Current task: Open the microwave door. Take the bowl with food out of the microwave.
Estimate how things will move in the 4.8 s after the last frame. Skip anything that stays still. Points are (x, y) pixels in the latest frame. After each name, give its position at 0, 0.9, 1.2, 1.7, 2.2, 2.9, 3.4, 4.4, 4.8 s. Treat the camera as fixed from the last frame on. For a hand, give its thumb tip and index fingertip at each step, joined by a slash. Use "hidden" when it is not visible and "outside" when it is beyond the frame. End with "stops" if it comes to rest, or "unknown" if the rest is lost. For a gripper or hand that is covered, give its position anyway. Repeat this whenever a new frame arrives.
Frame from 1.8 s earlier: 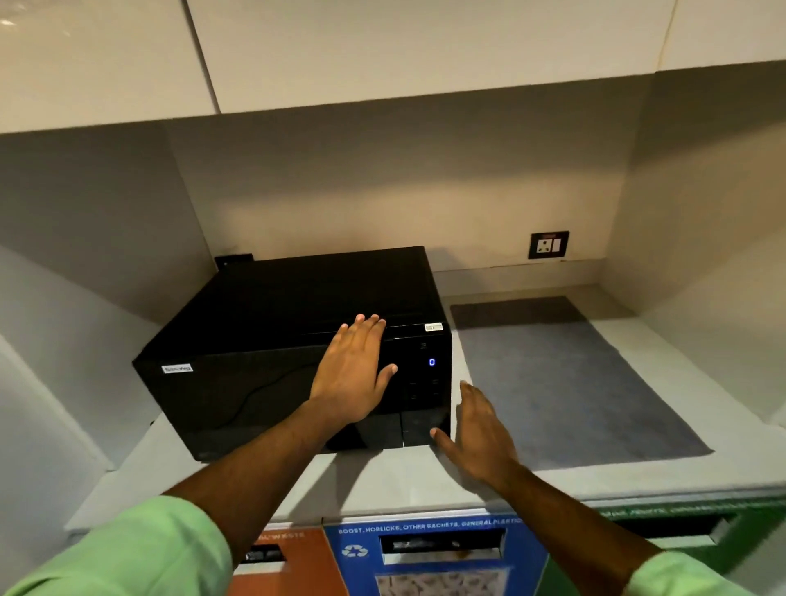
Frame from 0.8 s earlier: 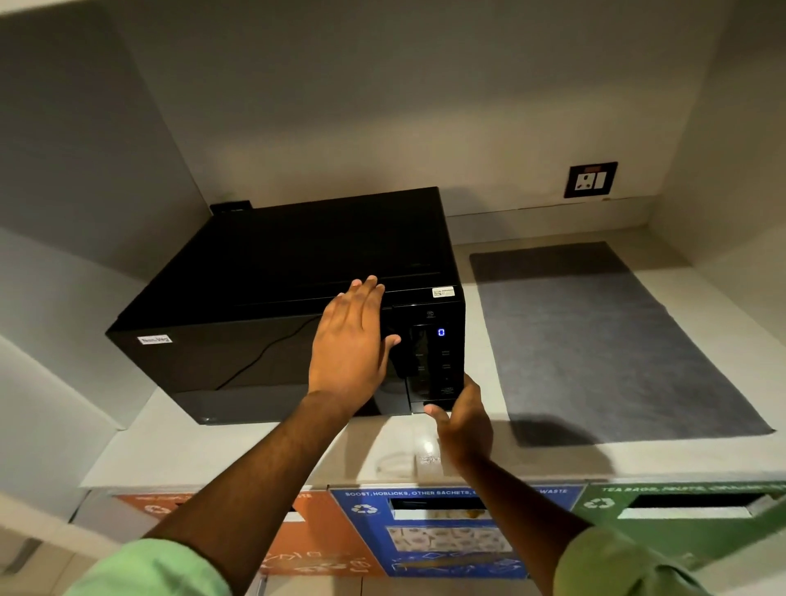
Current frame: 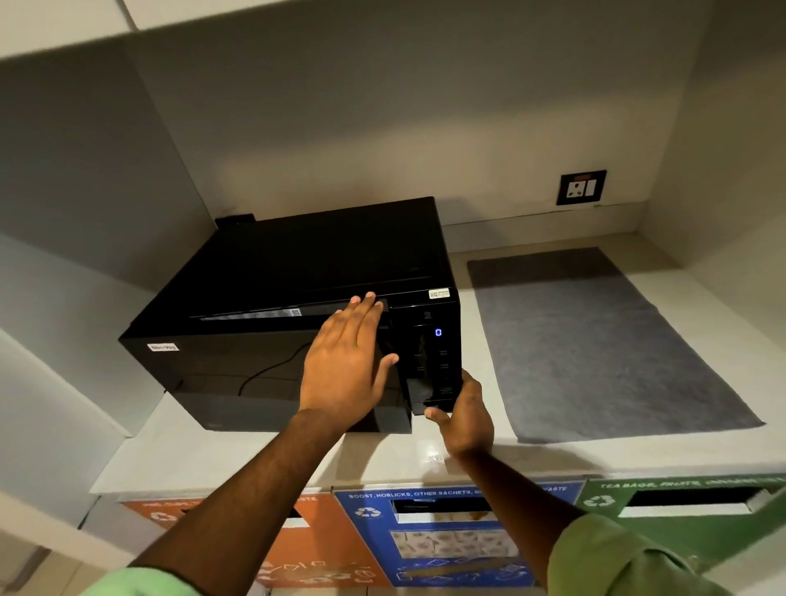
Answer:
black microwave door: (275, 379) (270, 449) (235, 486) (148, 502) (106, 480) (117, 479) stops
small glass bowl of yellow food: hidden (294, 340) (294, 340) (294, 340) (294, 340) (294, 340) (294, 340) (299, 336) (293, 361)
left hand: (394, 354)/(373, 306) (231, 424)/(201, 396) (170, 467)/(139, 438) (140, 490)/(39, 456) (175, 489)/(97, 438) (266, 405)/(247, 392) (275, 343)/(272, 342) (280, 322)/(295, 318) (272, 346)/(290, 339)
right hand: (424, 410)/(456, 374) (415, 314)/(462, 295) (402, 317)/(441, 288) (395, 327)/(441, 291) (389, 354)/(444, 315) (315, 366)/(327, 360) (335, 318)/(351, 315) (325, 314)/(320, 309) (324, 334)/(310, 326)

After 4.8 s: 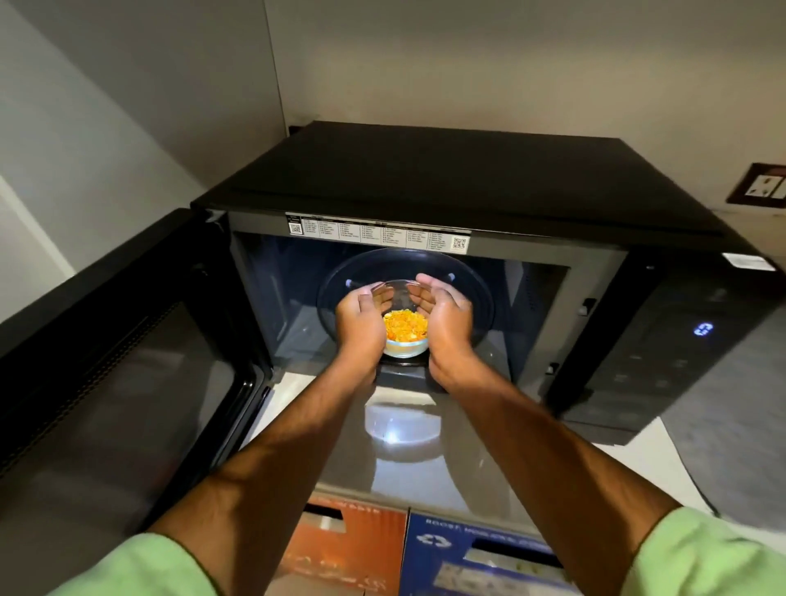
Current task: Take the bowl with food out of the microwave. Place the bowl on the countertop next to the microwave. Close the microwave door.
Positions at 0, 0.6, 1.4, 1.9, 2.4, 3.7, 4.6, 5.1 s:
small glass bowl of yellow food: (404, 322) (478, 477) (769, 570) outside outside outside stops
left hand: (364, 295)/(386, 292) (401, 411)/(439, 395) (676, 459)/(693, 447) outside outside outside/(782, 405) (698, 502)/(668, 463) (405, 384)/(387, 333)
right hand: (437, 296)/(417, 280) (513, 402)/(482, 378) outside/(769, 446) outside outside outside outside (734, 314)/(770, 226)

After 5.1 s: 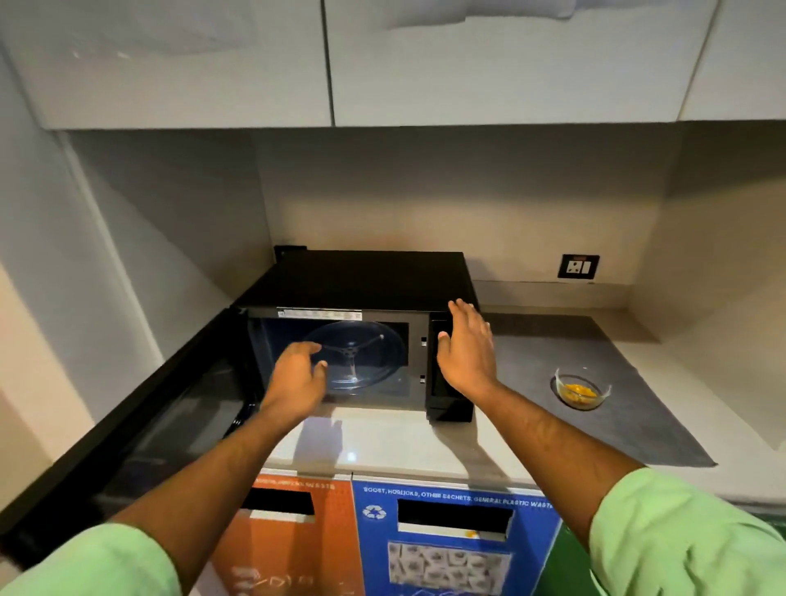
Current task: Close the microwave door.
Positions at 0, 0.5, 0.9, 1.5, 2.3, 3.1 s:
black microwave door: (160, 430) (179, 450) (203, 452) (316, 407) (318, 382) (315, 380)
left hand: (321, 365)/(317, 350) (192, 363)/(184, 347) (209, 373)/(207, 358) (326, 337)/(299, 328) (365, 321)/(357, 299) (373, 327)/(361, 298)
right hand: (443, 333)/(454, 301) (443, 350)/(446, 311) (437, 353)/(448, 313) (447, 342)/(447, 313) (427, 325)/(442, 314) (430, 322)/(442, 314)

